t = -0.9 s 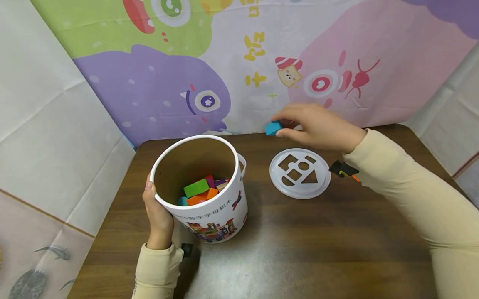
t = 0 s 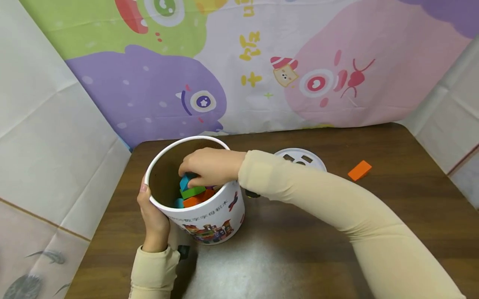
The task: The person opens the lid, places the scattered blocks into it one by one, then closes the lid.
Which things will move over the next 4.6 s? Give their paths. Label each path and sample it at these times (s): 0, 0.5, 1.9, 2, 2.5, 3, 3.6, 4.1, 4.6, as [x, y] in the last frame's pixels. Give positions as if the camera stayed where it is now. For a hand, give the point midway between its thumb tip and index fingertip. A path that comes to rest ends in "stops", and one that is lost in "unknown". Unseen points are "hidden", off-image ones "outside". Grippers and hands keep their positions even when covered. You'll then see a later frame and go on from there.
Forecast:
orange rectangular block: [359, 170] [359, 170] [359, 170] [359, 170] [359, 170] [361, 174] [360, 169] [320, 145] [250, 140]
right hand: [186, 181] [203, 192] [288, 152] [313, 153] [352, 171] [350, 173] [348, 167] [312, 148] [247, 146]

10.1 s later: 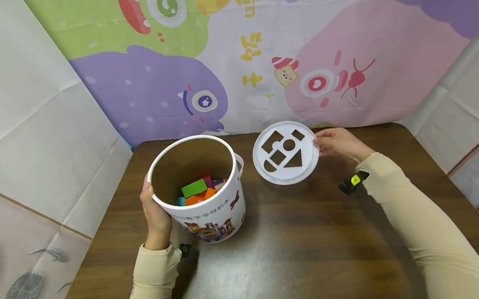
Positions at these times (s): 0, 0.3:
white shape-sorter lid: [286, 153] [273, 134]
right hand: [306, 141] [299, 127]

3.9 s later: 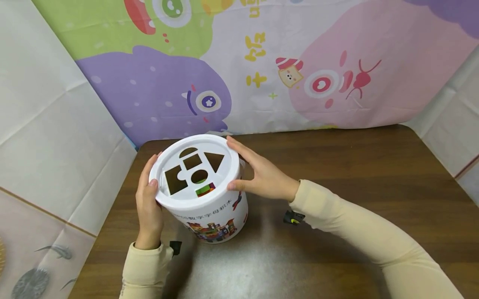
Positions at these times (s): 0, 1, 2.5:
left hand: [156, 166] [157, 168] [164, 174]
right hand: [227, 162] [227, 158] [244, 164]

